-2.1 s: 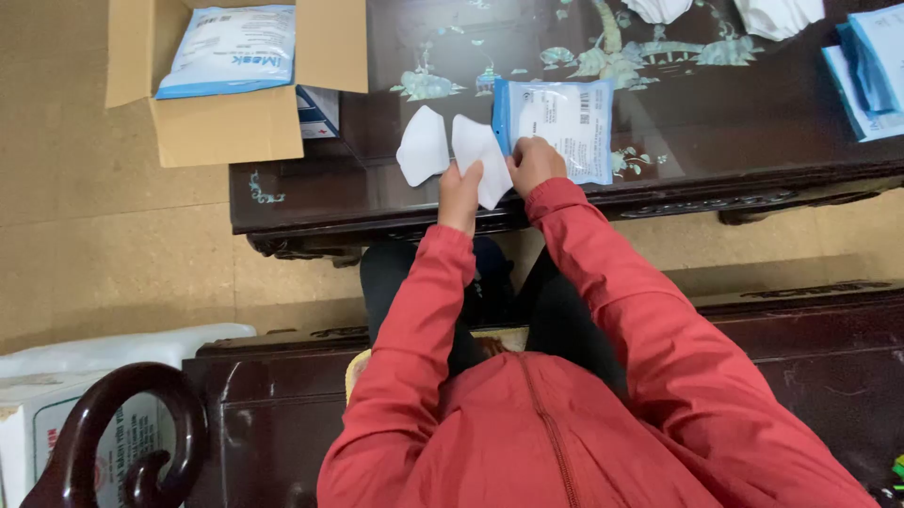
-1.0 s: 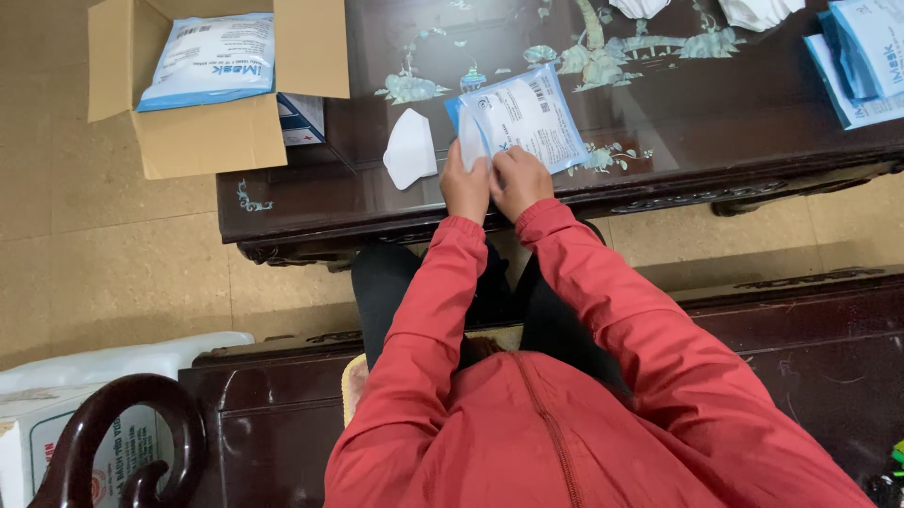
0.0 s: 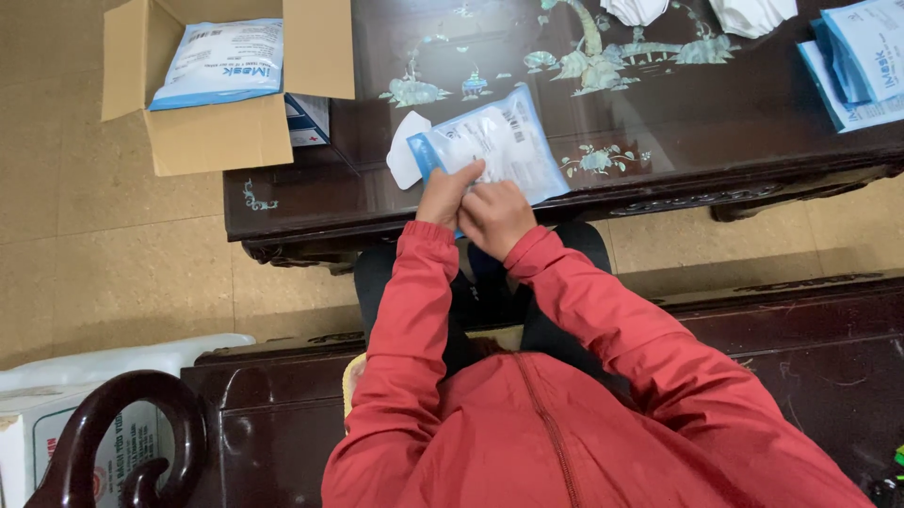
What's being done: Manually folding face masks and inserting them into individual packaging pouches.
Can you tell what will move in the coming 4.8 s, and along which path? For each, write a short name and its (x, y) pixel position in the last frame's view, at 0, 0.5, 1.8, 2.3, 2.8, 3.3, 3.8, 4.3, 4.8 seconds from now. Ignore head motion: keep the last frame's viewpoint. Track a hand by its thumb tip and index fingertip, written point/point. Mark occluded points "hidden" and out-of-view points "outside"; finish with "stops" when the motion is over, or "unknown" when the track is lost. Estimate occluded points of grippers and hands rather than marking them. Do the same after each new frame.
white face mask: (403, 152) (403, 152) (411, 141) (474, 185) (496, 238) (508, 212) (517, 232) (522, 229) (474, 223)
blue and white mask pouch: (490, 152) (505, 169) (533, 142) (544, 131) stops
left hand: (488, 163)/(474, 165) (479, 165)/(469, 162) (439, 176)/(420, 159) (447, 179)/(445, 172) (485, 218)/(487, 208) (492, 227)/(489, 208) (503, 235)/(500, 219) (466, 210)/(493, 199) (466, 219)/(459, 212)
right hand: (459, 211)/(471, 211) (538, 168)/(546, 168) (516, 198)/(515, 164) (515, 179)/(524, 133) (514, 230)/(511, 208) (530, 211)/(529, 216) (540, 205)/(536, 207) (556, 199)/(565, 185) (577, 202)/(587, 193)

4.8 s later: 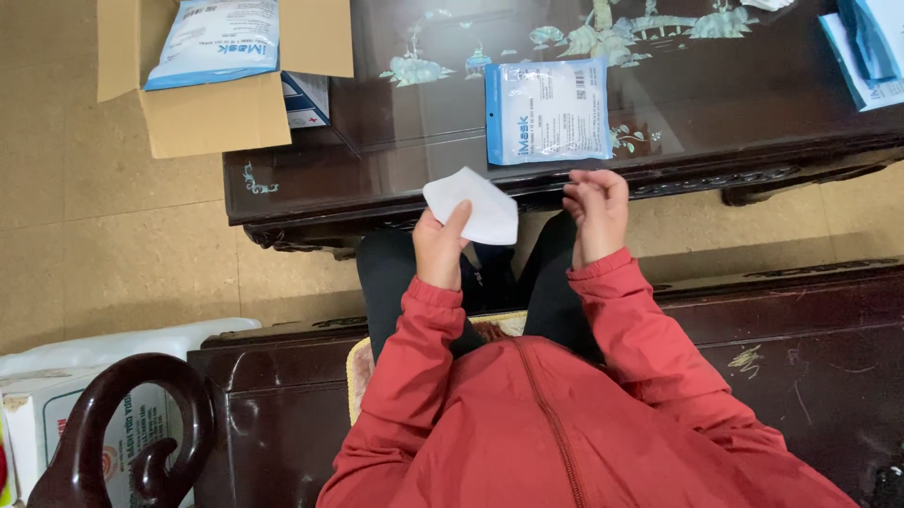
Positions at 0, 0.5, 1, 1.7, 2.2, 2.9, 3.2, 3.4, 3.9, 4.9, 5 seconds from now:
white face mask: (475, 206) (493, 212) (496, 208) (454, 160) (484, 125) (481, 124) hidden hidden hidden hidden hidden
blue and white mask pouch: (548, 110) (548, 110) (548, 110) (546, 110) (547, 109) (533, 114) (509, 119) (501, 138) (500, 151) (272, 14) (191, 22)
left hand: (467, 202)/(461, 195) (498, 207)/(493, 201) (501, 212)/(501, 193) (461, 153)/(455, 148) (488, 124)/(471, 115) (495, 132)/(485, 129) (508, 122)/(494, 123) (502, 140)/(485, 139) (488, 148)/(472, 133) (282, 105)/(276, 66) (236, 90)/(232, 46)
right hand: (582, 184)/(592, 174) (509, 220)/(528, 169) (510, 207)/(520, 183) (495, 147)/(515, 142) (507, 145)/(516, 150) (500, 159)/(506, 161) (484, 179)/(493, 176) (481, 178)/(485, 179) (525, 166)/(537, 157) (544, 232)/(537, 221) (547, 238)/(538, 228)

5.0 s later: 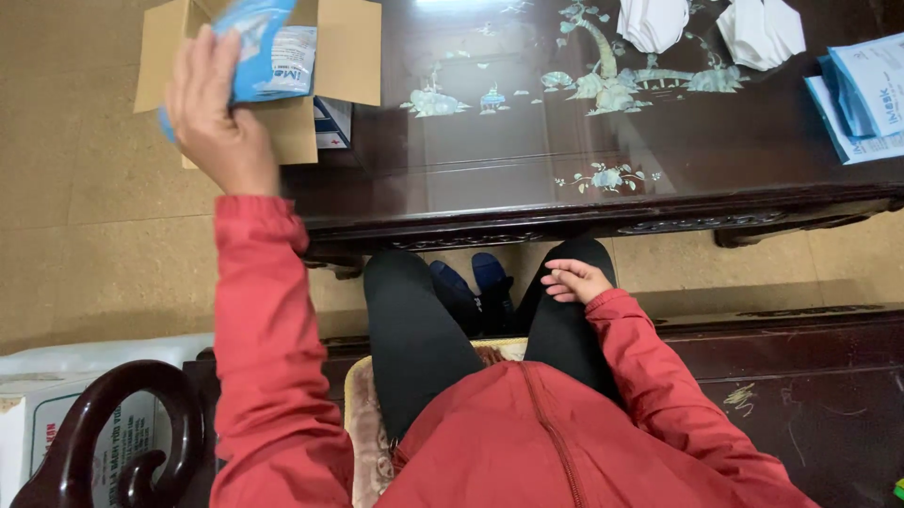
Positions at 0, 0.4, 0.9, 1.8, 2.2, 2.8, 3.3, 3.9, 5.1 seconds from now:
stack of white face masks: (653, 23) (653, 23) (653, 23) outside outside (494, 98) (505, 98) (506, 95) (463, 121)
blue and white mask pouch: hidden (882, 85) (882, 85) (882, 85) (882, 85) (882, 85) (882, 85) (899, 74) (681, 123)
left hand: (281, 112)/(284, 73) (238, 115)/(259, 103) (381, 148)/(406, 118) (449, 157)/(450, 136) (453, 158)/(456, 133) (484, 168)/(471, 127) (474, 153)/(489, 130) (458, 154)/(480, 126) (429, 156)/(450, 140)
right hand: (553, 269)/(545, 259) (561, 272)/(553, 266) (566, 267)/(555, 261) (607, 31)/outside (639, 39)/(643, 13) (501, 162)/(485, 130) (742, 99)/(764, 65) (866, 118)/(886, 115) (633, 153)/(655, 124)

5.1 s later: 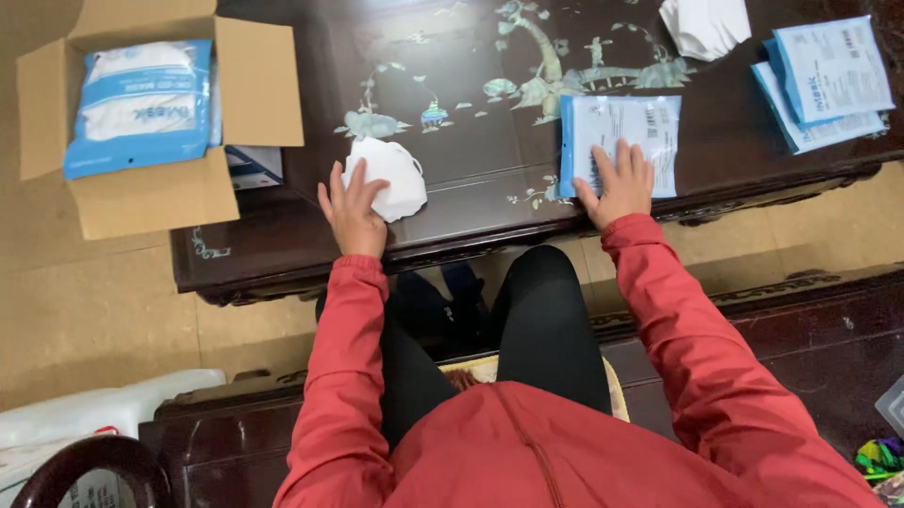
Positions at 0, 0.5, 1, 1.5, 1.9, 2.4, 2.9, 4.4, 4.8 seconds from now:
stack of white face masks: (386, 178) (377, 187) (349, 196) (348, 208) stops
blue and white mask pouch: (620, 145) (583, 172) (577, 172) (575, 171) (577, 172) (577, 172) (577, 172) (581, 164) (545, 195)
white face mask: hidden hidden hidden (401, 189) (463, 229) (484, 273) (473, 261) (471, 242) (479, 215)
left hand: (365, 203)/(384, 186) (404, 209)/(402, 194) (369, 212)/(342, 186) (380, 191)/(373, 179) (437, 211)/(407, 175) (465, 260)/(468, 258) (467, 271)/(458, 255) (470, 235)/(478, 228) (480, 209)/(478, 208)
right hand: (576, 180)/(595, 148) (536, 216)/(556, 178) (534, 217)/(550, 178) (527, 198)/(544, 156) (486, 217)/(485, 195) (509, 249)/(506, 219) (497, 263)/(503, 252) (539, 196)/(554, 197) (504, 228)/(511, 234)

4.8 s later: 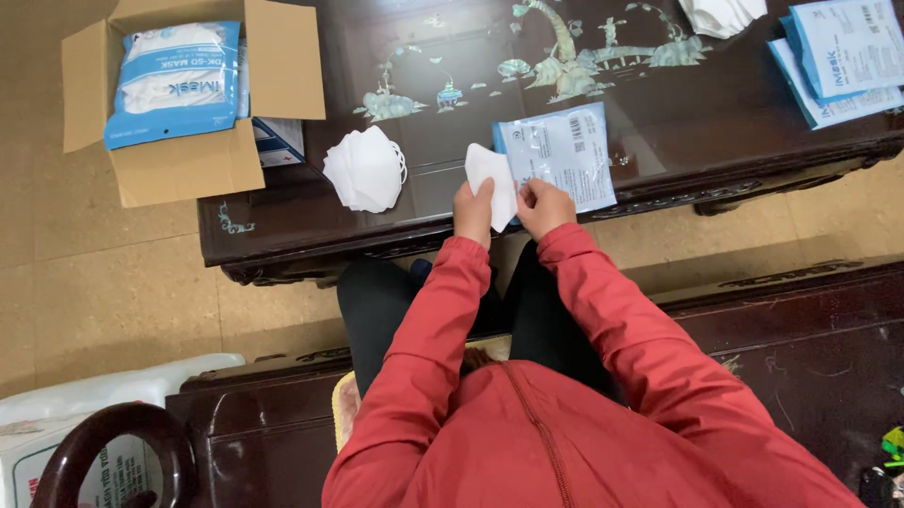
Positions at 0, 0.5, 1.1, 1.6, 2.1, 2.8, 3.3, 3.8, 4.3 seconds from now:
blue and white mask pouch: (557, 161) (532, 171) (504, 158) (517, 152) (549, 146) (572, 142) (589, 141) stops
white face mask: hidden hidden hidden hidden hidden hidden hidden (375, 168) (521, 197)
left hand: (491, 176)/(488, 177) (489, 178)/(479, 180) (488, 167)/(471, 164) (500, 175)/(469, 132) (522, 193)/(516, 162) (378, 182)/(336, 162) (370, 179)/(342, 170) (358, 176)/(351, 178) (521, 246)/(518, 245)
right hand: (515, 196)/(521, 202) (495, 204)/(503, 209) (502, 195)/(505, 187) (505, 198)/(511, 162) (525, 183)/(528, 151) (549, 175)/(550, 145) (566, 172)/(568, 143) (526, 211)/(525, 183) (522, 207)/(522, 195)

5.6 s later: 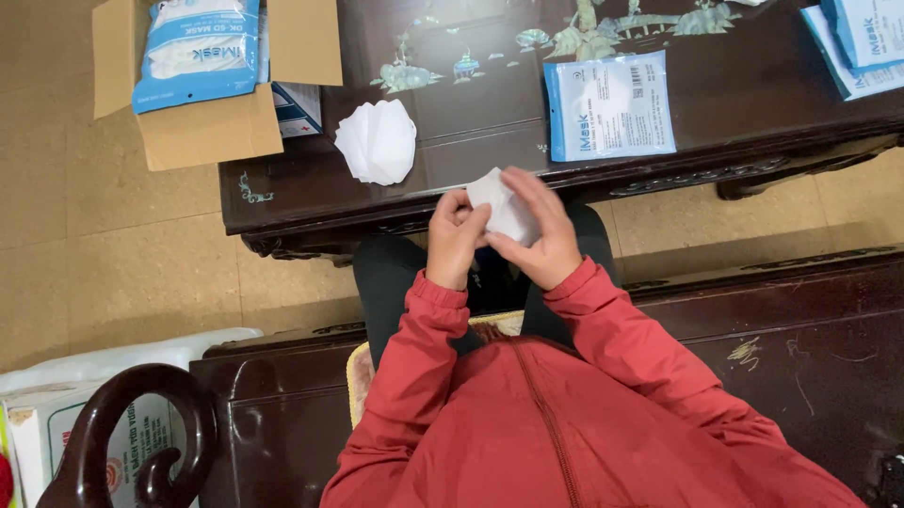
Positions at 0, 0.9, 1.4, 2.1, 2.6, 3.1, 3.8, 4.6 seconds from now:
blue and white mask pouch: (609, 106) (609, 106) (609, 106) (610, 103) (581, 120) (552, 128) (523, 124) (516, 133)
white face mask: (501, 207) (478, 209) (498, 200) (491, 179) (530, 146) (494, 145) hidden hidden
left hand: (486, 205)/(480, 200) (471, 198)/(467, 194) (492, 197)/(459, 177) (493, 172)/(493, 174) (535, 141)/(526, 138) (489, 146)/(475, 137) (477, 122)/(481, 126) (510, 124)/(487, 130)
right hand: (486, 235)/(503, 176) (571, 184)/(573, 150) (515, 204)/(529, 168) (560, 139)/(580, 123) (540, 167)/(549, 166) (519, 172)/(523, 177) (493, 188)/(500, 190) (510, 181)/(504, 155)

